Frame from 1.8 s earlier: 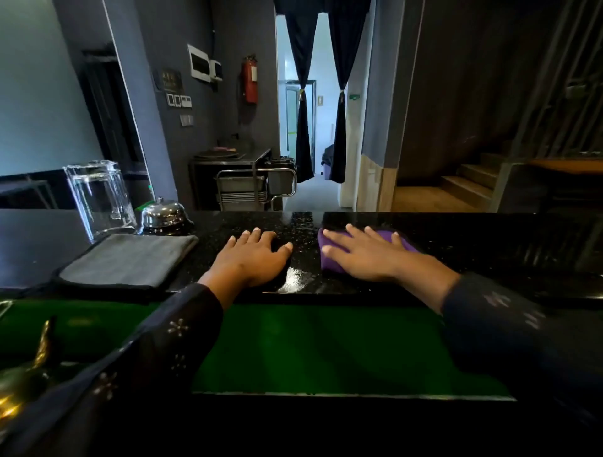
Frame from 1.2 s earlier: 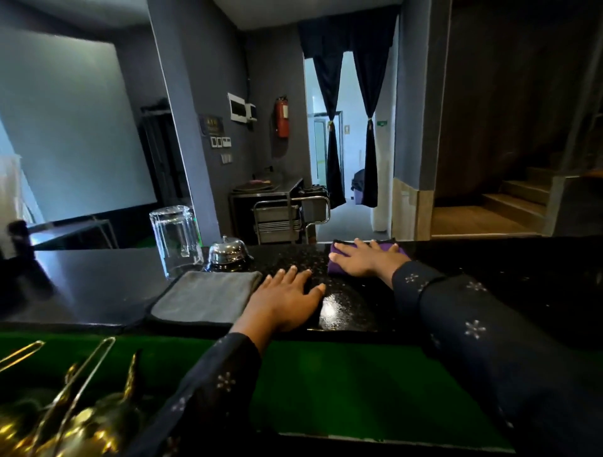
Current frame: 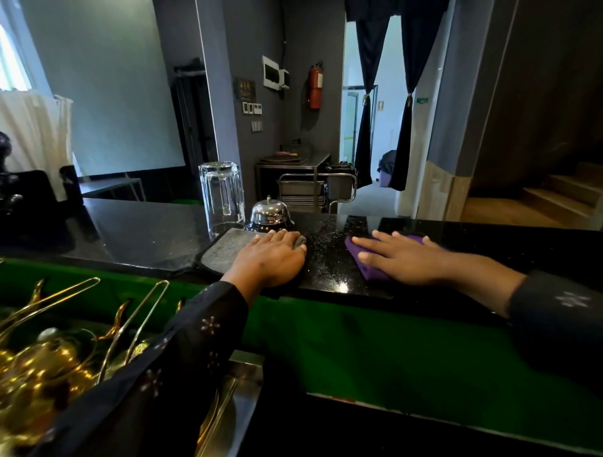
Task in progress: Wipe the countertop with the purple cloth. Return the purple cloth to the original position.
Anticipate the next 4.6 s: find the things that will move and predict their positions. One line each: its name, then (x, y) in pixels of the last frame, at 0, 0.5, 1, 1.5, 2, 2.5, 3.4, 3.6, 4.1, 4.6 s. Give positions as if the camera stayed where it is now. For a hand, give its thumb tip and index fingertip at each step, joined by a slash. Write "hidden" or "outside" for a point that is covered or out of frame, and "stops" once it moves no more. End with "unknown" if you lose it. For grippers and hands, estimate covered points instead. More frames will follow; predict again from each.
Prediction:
purple cloth: (388, 256) (354, 269) (347, 235) (428, 276) (446, 301) (480, 304) outside outside outside outside
left hand: (305, 242)/(299, 230) (299, 238)/(296, 229) (301, 237)/(299, 229) (304, 240)/(301, 231) (463, 367)/(431, 259) (427, 314)/(457, 294) outside outside outside outside
right hand: (357, 252)/(352, 235) (314, 268)/(309, 245) (318, 230)/(324, 217) (388, 267)/(385, 246) (474, 374)/(449, 266) (553, 321)/(527, 318) outside outside outside outside

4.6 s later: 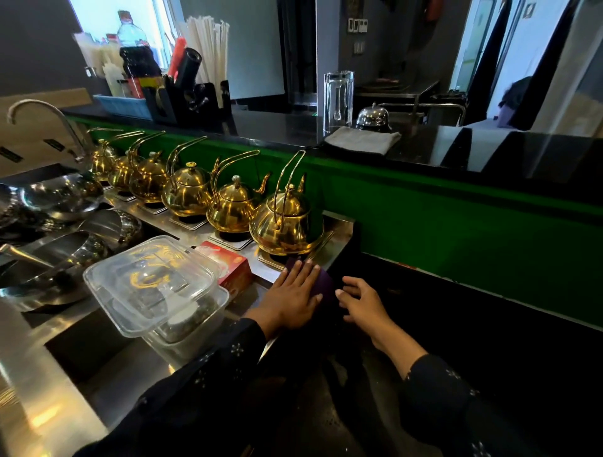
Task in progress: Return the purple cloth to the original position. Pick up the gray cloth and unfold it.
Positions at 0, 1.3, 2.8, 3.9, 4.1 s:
purple cloth: (313, 285) (305, 275) (305, 275) hidden hidden
gray cloth with dark trim: (362, 140) (367, 141) (438, 157) (441, 144) (442, 149)
left hand: (320, 293)/(317, 262) (348, 137)/(340, 128) (414, 145)/(402, 135) (429, 83)/(430, 77) (432, 82)/(431, 76)
right hand: (337, 290)/(341, 277) (378, 140)/(388, 123) (476, 140)/(464, 137) (488, 87)/(488, 89) (487, 84)/(488, 89)

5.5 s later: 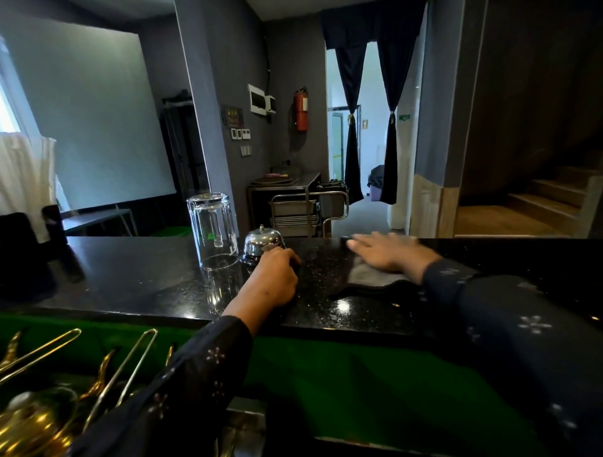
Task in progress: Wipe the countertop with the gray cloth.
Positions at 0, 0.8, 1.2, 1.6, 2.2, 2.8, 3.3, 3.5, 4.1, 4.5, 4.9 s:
gray cloth with dark trim: (377, 265) (386, 303) (333, 303) (434, 282) (348, 267) (452, 261) (411, 305) (391, 286) (384, 299) (435, 278) (473, 309)
left hand: (284, 266)/(299, 259) (275, 269)/(288, 271) (270, 275)/(281, 271) (279, 272)/(281, 268) (280, 270)/(280, 267) (280, 272)/(283, 268) (285, 271)/(283, 267) (292, 274)/(289, 266) (314, 290)/(307, 267) (314, 289)/(308, 266) (315, 295)/(309, 271)
right hand: (346, 239)/(355, 234) (339, 270)/(340, 254) (307, 275)/(309, 257) (405, 258)/(405, 246) (319, 255)/(327, 242) (414, 235)/(428, 235) (357, 276)/(357, 262) (341, 264)/(358, 252) (328, 273)/(340, 256) (386, 260)/(396, 248) (423, 283)/(416, 266)

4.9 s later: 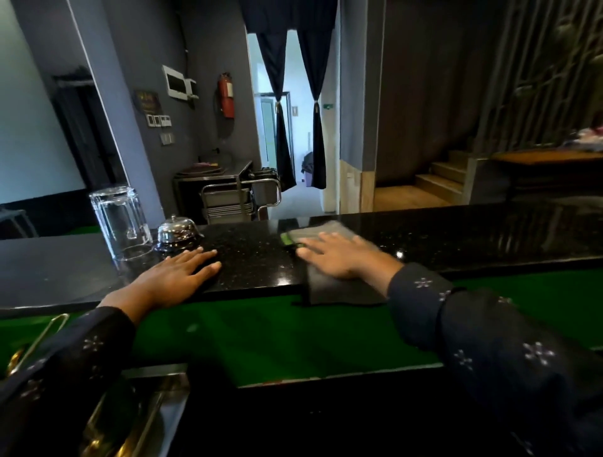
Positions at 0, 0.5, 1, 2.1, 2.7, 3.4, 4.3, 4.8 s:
gray cloth with dark trim: (337, 263) (399, 273) (340, 237) (359, 253) (394, 266) (378, 265) (416, 253) (397, 268)
left hand: (218, 267)/(217, 250) (326, 246)/(309, 232) (323, 246)/(298, 234) (311, 240)/(302, 231) (317, 237)/(301, 231) (309, 241)/(296, 232) (309, 230)/(302, 225) (313, 236)/(301, 233)
right hand: (299, 248)/(302, 237) (358, 254)/(357, 238) (314, 221)/(309, 218) (326, 235)/(316, 229) (352, 241)/(345, 233) (330, 242)/(331, 232) (379, 229)/(377, 223) (370, 238)/(369, 226)

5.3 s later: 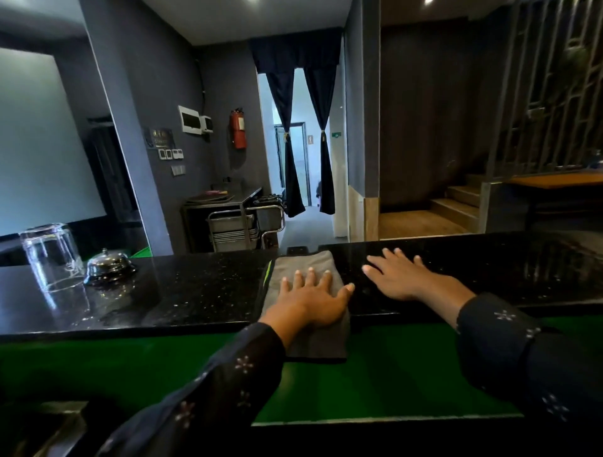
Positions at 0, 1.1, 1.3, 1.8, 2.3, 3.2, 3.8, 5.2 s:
gray cloth with dark trim: (306, 303) (279, 273) (315, 297) (318, 286) (340, 317) (297, 277) (303, 301) (415, 295)
left hand: (350, 284)/(329, 267) (309, 258)/(305, 250) (352, 282)/(354, 267) (352, 268)/(344, 253) (394, 294)/(389, 272) (332, 261)/(317, 251) (335, 276)/(327, 262) (434, 262)/(411, 248)
right hand: (364, 265)/(368, 254) (370, 266)/(370, 255) (370, 263)/(370, 256) (425, 265)/(425, 257) (423, 271)/(428, 257) (434, 260)/(427, 254) (436, 252)/(431, 250) (434, 248)/(432, 244)

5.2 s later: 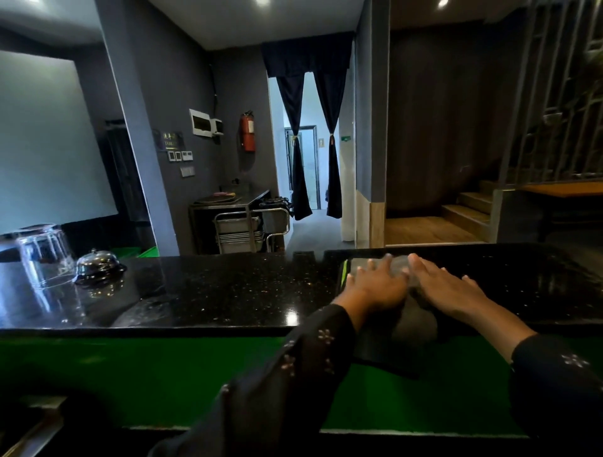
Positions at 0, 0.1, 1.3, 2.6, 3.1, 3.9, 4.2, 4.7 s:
gray cloth with dark trim: (388, 306) (385, 311) (402, 277) (452, 295) (474, 305) (521, 270) (433, 275) (555, 276)
left hand: (406, 273)/(389, 258) (363, 262)/(349, 250) (293, 274)/(285, 262) (295, 276)/(286, 269) (420, 277)/(406, 263) (426, 279)/(405, 264) (412, 279)/(403, 263) (415, 277)/(405, 263)
right hand: (408, 259)/(411, 254) (402, 263)/(416, 253) (369, 257)/(375, 251) (413, 272)/(413, 261) (432, 275)/(425, 263) (484, 251)/(486, 247) (413, 256)/(404, 250) (516, 259)/(511, 249)

